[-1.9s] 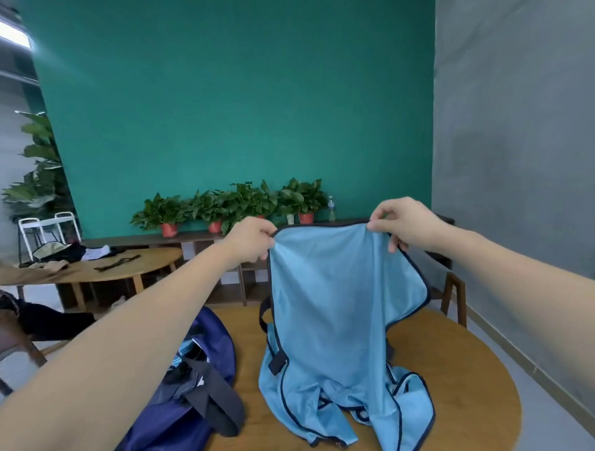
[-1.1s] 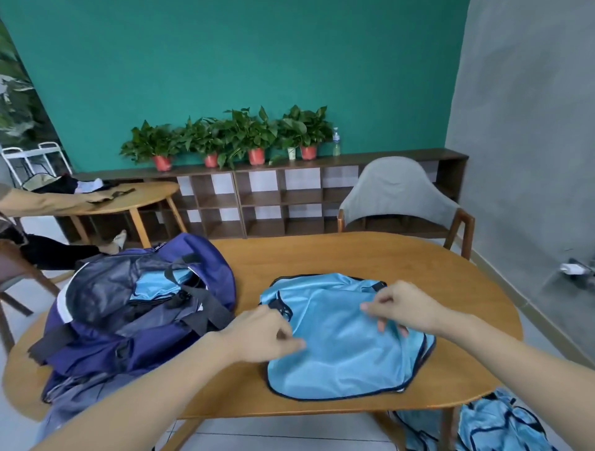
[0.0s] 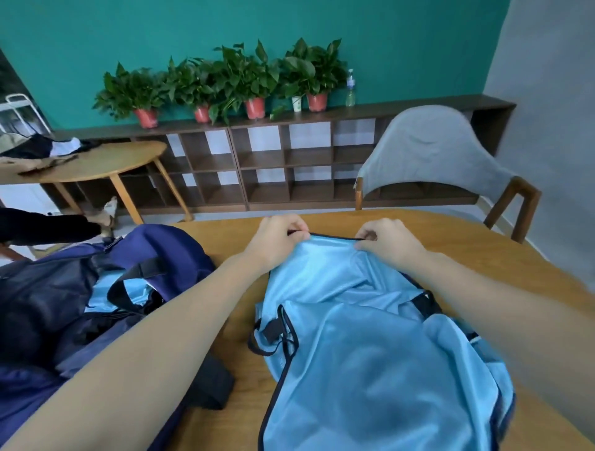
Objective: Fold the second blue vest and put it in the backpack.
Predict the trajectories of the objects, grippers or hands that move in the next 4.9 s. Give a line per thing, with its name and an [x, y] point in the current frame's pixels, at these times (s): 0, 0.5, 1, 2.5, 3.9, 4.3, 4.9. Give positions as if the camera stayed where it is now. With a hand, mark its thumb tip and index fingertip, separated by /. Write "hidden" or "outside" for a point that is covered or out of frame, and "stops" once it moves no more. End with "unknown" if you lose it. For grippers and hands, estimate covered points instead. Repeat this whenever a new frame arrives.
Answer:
light blue vest with black trim: [377, 353] [401, 316] [393, 391] [398, 428] outside hidden hidden
left hand: [307, 234]/[307, 235] [262, 161]/[267, 161] [284, 427]/[291, 423] outside [198, 331]/[208, 315] unknown
right hand: [355, 244]/[356, 245] [492, 124]/[480, 127] outside outside outside unknown

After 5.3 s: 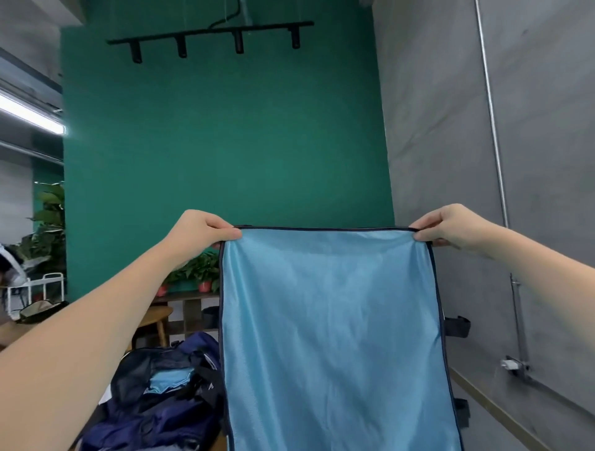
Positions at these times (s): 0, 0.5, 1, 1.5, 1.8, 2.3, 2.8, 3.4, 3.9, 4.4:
light blue vest with black trim: [333, 344] [327, 380] [342, 380] [345, 384] [349, 386] [349, 384] [322, 389] [329, 397] [332, 394] [323, 356]
left hand: [242, 234]/[238, 236] [232, 251]/[233, 242] [241, 242]/[237, 246] [236, 261]/[241, 253] [235, 265]/[239, 257] [230, 273]/[231, 261] [233, 252]/[220, 265] [224, 267]/[217, 270] [238, 315]/[241, 310] [262, 298]/[257, 297]
right hand: [417, 239]/[411, 233] [429, 256]/[420, 258] [422, 247]/[425, 242] [422, 251]/[429, 241] [423, 240]/[421, 235] [422, 239]/[430, 232] [418, 260]/[419, 256] [417, 269]/[413, 260] [395, 301]/[398, 295] [364, 290]/[367, 287]

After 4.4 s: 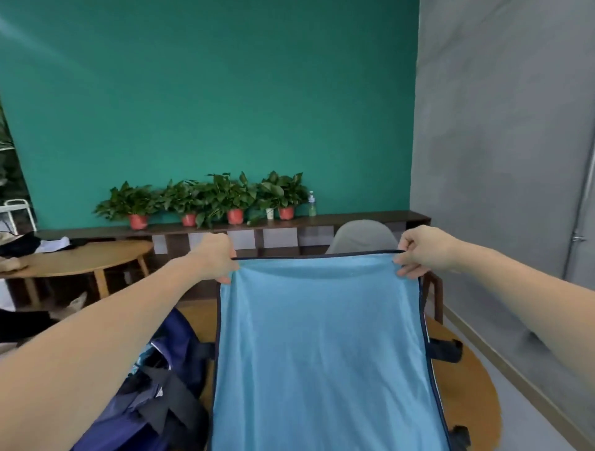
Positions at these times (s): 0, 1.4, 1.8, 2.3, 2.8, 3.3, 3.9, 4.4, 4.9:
light blue vest with black trim: [325, 361] outside [353, 424] [338, 384] [340, 400] [339, 420] [325, 407] [316, 401] [319, 397]
left hand: [234, 266]/[228, 262] outside [258, 408]/[259, 407] [279, 354]/[276, 335] [318, 417]/[301, 381] [280, 371]/[272, 358] [271, 339]/[263, 334] [264, 333]/[262, 324] [262, 329]/[257, 319]
right hand: [397, 261]/[403, 257] outside [445, 403]/[453, 403] [375, 350]/[385, 332] [368, 402]/[374, 369] [324, 365]/[332, 355] [278, 330]/[282, 336] [276, 329]/[277, 323] [289, 313]/[284, 314]

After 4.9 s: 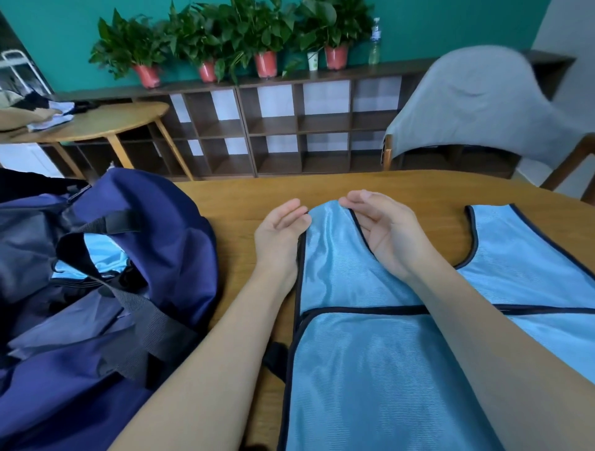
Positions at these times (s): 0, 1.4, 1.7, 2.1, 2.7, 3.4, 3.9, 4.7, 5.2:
light blue vest with black trim: [409, 335] [402, 334] [402, 336] [447, 368] [463, 383] [455, 345] [468, 330] [446, 309] [460, 340]
left hand: [310, 219]/[301, 203] [325, 237]/[307, 214] [324, 232]/[294, 215] [354, 277]/[348, 246] [342, 326]/[338, 286] [325, 247]/[319, 240] [315, 210]/[314, 215] [399, 323]/[358, 276] [358, 230]/[340, 205]
right hand: [361, 197]/[349, 197] [330, 244]/[335, 222] [328, 245]/[336, 221] [404, 268]/[400, 250] outside [584, 258]/[592, 245] outside [513, 315]/[508, 265] [542, 315]/outside

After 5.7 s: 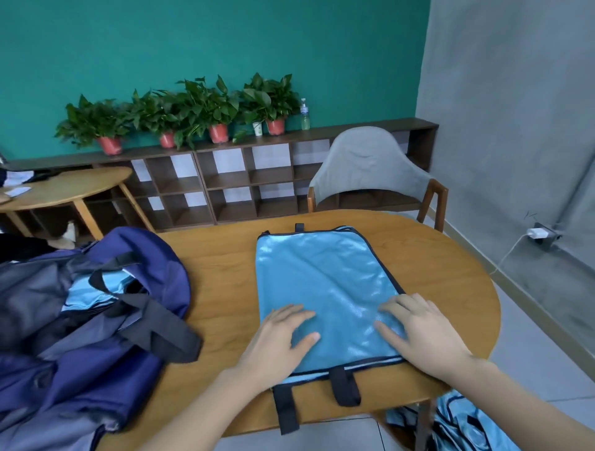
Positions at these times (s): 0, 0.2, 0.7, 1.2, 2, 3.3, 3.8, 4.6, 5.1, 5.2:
light blue vest with black trim: [324, 299] [328, 304] [339, 335] [337, 358] [342, 354] [324, 332] [313, 343] stops
left hand: [316, 332]/[314, 312] [295, 362]/[296, 360] [301, 432]/[290, 394] [276, 420]/[276, 424] [267, 335]/[268, 328] [309, 358]/[296, 339] [266, 327]/[242, 309] [312, 352]/[307, 315] [309, 349]/[310, 318] [310, 349]/[310, 319]
right hand: [378, 322]/[381, 312] [400, 358]/[395, 345] [419, 422]/[414, 375] [434, 419]/[432, 423] [388, 324]/[386, 316] [334, 346]/[335, 321] [338, 349]/[349, 340] [325, 337]/[326, 332] [334, 317]/[355, 286] [334, 313]/[351, 287]

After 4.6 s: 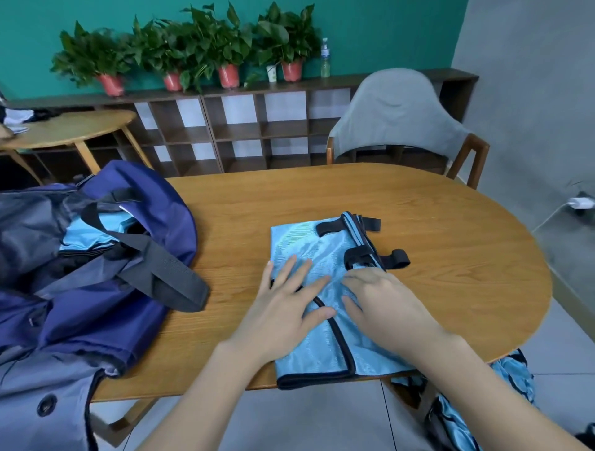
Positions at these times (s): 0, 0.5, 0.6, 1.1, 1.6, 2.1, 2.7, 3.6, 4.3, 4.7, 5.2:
light blue vest with black trim: [335, 298] [337, 297] [337, 299] [336, 300] [340, 299] [332, 294] [353, 316] [348, 280] [334, 277] [348, 282] [349, 277]
left hand: [333, 309]/[327, 271] [329, 306]/[330, 274] [330, 306]/[330, 275] [330, 307]/[329, 273] [333, 310]/[325, 270] [324, 330]/[322, 292] [317, 362]/[325, 365] [293, 249]/[289, 250] [295, 265]/[307, 260] [307, 312]/[310, 310] [329, 327]/[320, 304]
right hand: [346, 295]/[346, 289] [357, 274]/[382, 242] [357, 270]/[377, 244] [312, 254]/[320, 232] [337, 236]/[362, 215] [354, 328]/[351, 313] [415, 373]/[409, 361] [364, 243]/[367, 244] [338, 275]/[347, 278] [374, 292]/[376, 272] [348, 314]/[350, 312]

